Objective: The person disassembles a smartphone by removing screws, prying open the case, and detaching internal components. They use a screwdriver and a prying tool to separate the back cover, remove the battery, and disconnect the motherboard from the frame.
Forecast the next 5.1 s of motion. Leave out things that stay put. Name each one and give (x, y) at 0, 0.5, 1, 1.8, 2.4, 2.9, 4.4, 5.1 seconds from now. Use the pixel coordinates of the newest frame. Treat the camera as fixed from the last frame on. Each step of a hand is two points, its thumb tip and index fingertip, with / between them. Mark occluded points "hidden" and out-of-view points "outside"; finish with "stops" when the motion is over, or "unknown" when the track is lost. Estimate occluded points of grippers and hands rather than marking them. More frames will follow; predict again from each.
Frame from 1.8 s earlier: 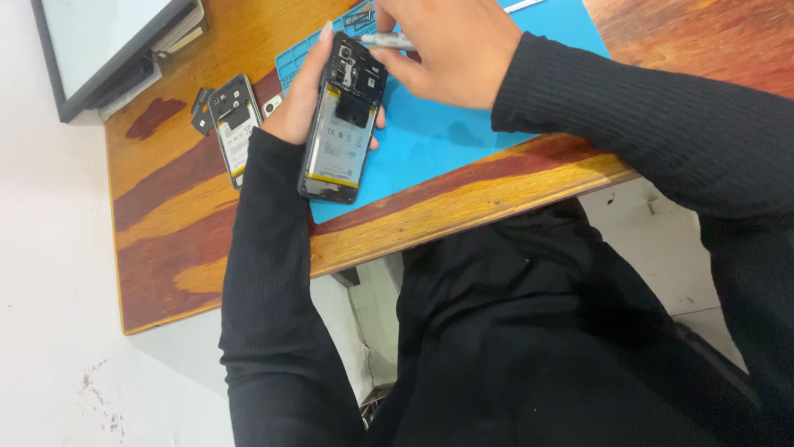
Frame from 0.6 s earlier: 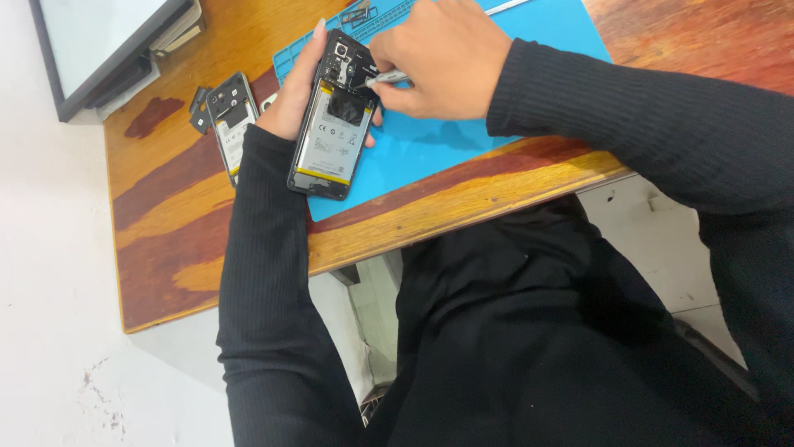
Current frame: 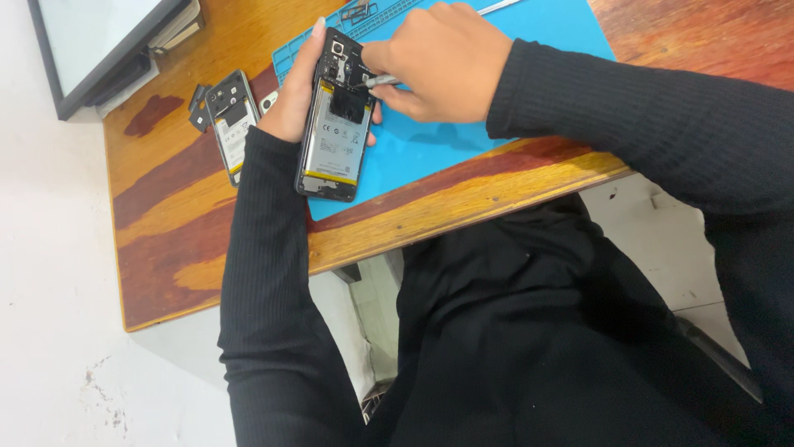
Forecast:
right hand: (385, 88)/(386, 67) (379, 92)/(386, 71) (377, 101)/(382, 65) (379, 70)/(426, 71) (372, 91)/(389, 44) (376, 119)/(382, 49) (388, 107)/(394, 65) (374, 81)/(392, 65)

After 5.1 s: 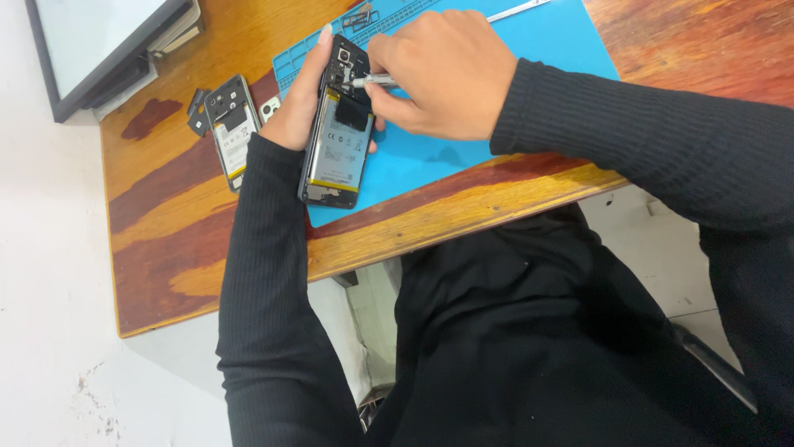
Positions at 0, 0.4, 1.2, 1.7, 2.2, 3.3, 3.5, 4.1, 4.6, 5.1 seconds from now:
left hand: (319, 33)/(378, 84) (316, 32)/(380, 80) (318, 32)/(381, 78) (319, 32)/(379, 79) (323, 35)/(380, 75) (323, 34)/(382, 69) (323, 28)/(383, 72) stops
right hand: (375, 88)/(392, 72) (375, 91)/(383, 71) (366, 93)/(375, 73) (364, 88)/(384, 70) (381, 85)/(385, 70) (372, 70)/(404, 68) (383, 88)/(397, 57) (384, 99)/(390, 45) (377, 102)/(388, 56) (362, 73)/(385, 46)

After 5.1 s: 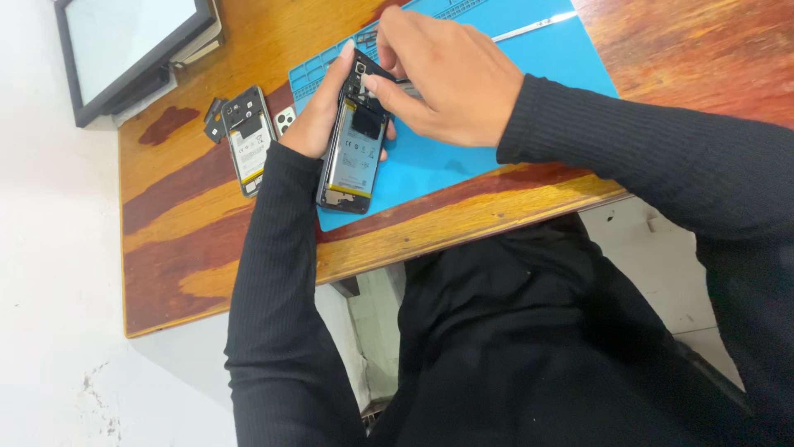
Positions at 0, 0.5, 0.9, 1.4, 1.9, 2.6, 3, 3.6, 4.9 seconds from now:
opened black smartphone: (356, 133) (355, 132) (356, 133) (355, 123) (344, 95) (307, 76) (312, 92) (293, 120) (354, 97)
silver precision screwdriver: (403, 89) (399, 93) (401, 91) (419, 44) (484, 26) (454, 60) outside outside (456, 60)
black-handled cleaning brush: hidden hidden hidden (417, 81) (417, 81) (409, 83) (468, 10) (465, 13) (453, 21)
white phone battery with yellow edges: (355, 154) (354, 154) (355, 155) (361, 143) (352, 115) (318, 94) (317, 112) (294, 139) (401, 112)
left hand: (341, 46)/(388, 89) (339, 49)/(396, 79) (341, 48)/(390, 91) (331, 36)/(373, 75) (296, 17)/(349, 38) (238, 11)/(299, 17) (253, 12)/(329, 42) (267, 32)/(336, 78) (312, 24)/(370, 32)
right hand: (374, 86)/(396, 61) (396, 119)/(403, 64) (405, 103)/(404, 67) (420, 54)/(427, 35) (487, 54)/(498, 25) (456, 75)/(458, 56) outside (499, 9)/outside (449, 84)/(455, 64)

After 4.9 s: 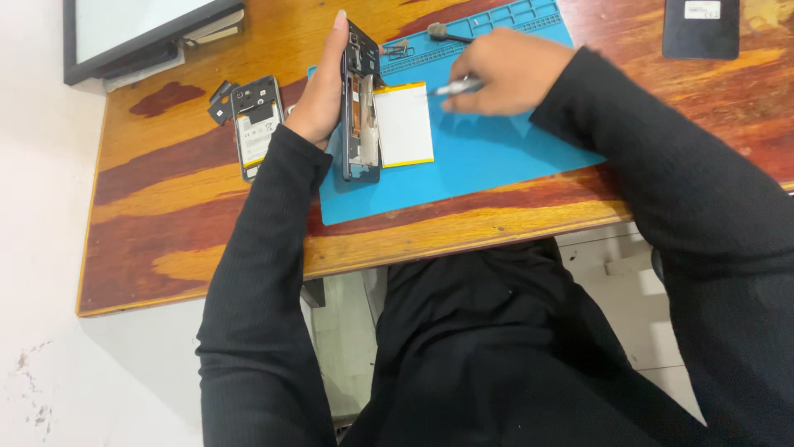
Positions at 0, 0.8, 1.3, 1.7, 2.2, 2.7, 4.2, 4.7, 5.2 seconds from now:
opened black smartphone: (361, 104) (359, 103) (374, 107) (363, 102) (357, 104) (359, 98) (366, 96) (369, 91) (372, 84)
silver precision screwdriver: (462, 87) (412, 146) (402, 148) (409, 141) (393, 136) hidden (414, 101) (409, 116) (407, 111)
white phone battery with yellow edges: (403, 125) (365, 123) (384, 127) (379, 112) (377, 99) (381, 93) (385, 86) (387, 92) (387, 86)
left hand: (335, 28)/(384, 48) (328, 20)/(378, 53) (336, 25)/(387, 44) (312, 31)/(368, 48) (295, 42)/(353, 49) (327, 40)/(358, 35) (354, 66)/(367, 51) (350, 80)/(367, 40) (361, 76)/(373, 32)
right hand: (452, 107)/(459, 91) (401, 164)/(371, 122) (385, 184)/(376, 94) (406, 158)/(380, 91) (416, 140)/(383, 122) (411, 139)/(357, 111) (403, 107)/(415, 79) (392, 123)/(406, 84) (383, 119)/(412, 70)

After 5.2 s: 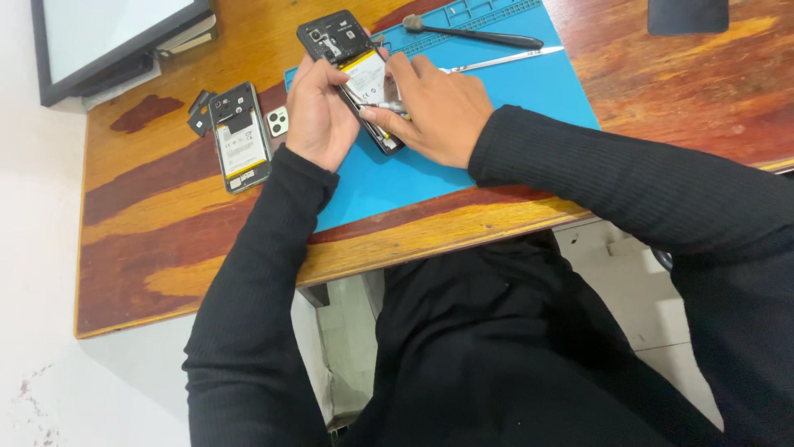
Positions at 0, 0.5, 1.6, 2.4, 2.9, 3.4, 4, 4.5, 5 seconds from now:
opened black smartphone: (354, 82) (367, 81) (413, 110) (334, 69) (314, 71) (312, 71) (317, 71) (343, 51) (366, 66)
silver precision screwdriver: (391, 108) (396, 88) (447, 52) (441, 44) (436, 38) (420, 65) (420, 74) (441, 31) (446, 21)
white phone battery with yellow edges: (368, 83) (386, 90) hidden (330, 34) (303, 53) (302, 55) (310, 60) hidden hidden
left hand: (342, 75)/(351, 29) (352, 51)/(353, 40) (449, 144)/(400, 37) (361, 76)/(364, 17) (303, 65)/(352, 43) (299, 70)/(347, 44) (306, 79)/(351, 53) (337, 94)/(359, 67) (359, 100)/(384, 29)
right hand: (368, 118)/(393, 65) (377, 144)/(393, 74) (430, 88)/(437, 81) outside/(443, 11) (411, 43)/(428, 40) (402, 74)/(415, 67) (401, 86)/(417, 77) (424, 34)/(432, 25) (415, 40)/(419, 35)

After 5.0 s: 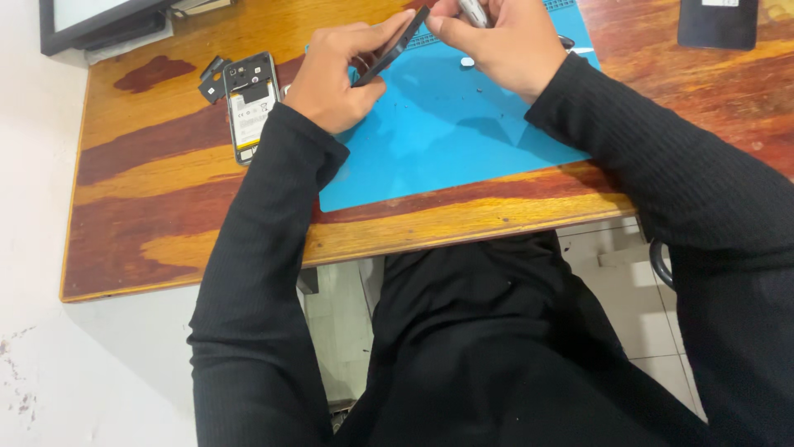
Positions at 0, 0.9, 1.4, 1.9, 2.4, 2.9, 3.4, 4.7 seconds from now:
opened black smartphone: (388, 48) (327, 52) (319, 52) (269, 34) (199, 34) (161, 62) (159, 71) (190, 74)
silver precision screwdriver: (473, 12) (433, 97) (431, 101) (444, 60) (356, 61) (357, 55) (491, 45) (515, 59)
white phone battery with yellow edges: hidden (324, 37) (314, 35) (257, 20) (181, 24) (146, 56) (146, 64) (183, 66)
small black speaker module: (325, 96) (325, 96) (325, 96) (325, 96) (335, 94) (346, 69) (465, 51) (475, 70)
left hand: (377, 84)/(412, 12) (318, 50)/(358, 28) (327, 45)/(350, 30) (275, 12)/outside outside (146, 19)/(149, 3) (136, 25)/(137, 5) (174, 36)/(174, 28)
right hand: (440, 28)/(443, 24) (439, 110)/(432, 97) (432, 111)/(423, 97) (433, 71)/(440, 59) (350, 87)/(349, 67) (363, 69)/(356, 55) (493, 68)/(488, 47) (501, 81)/(489, 64)

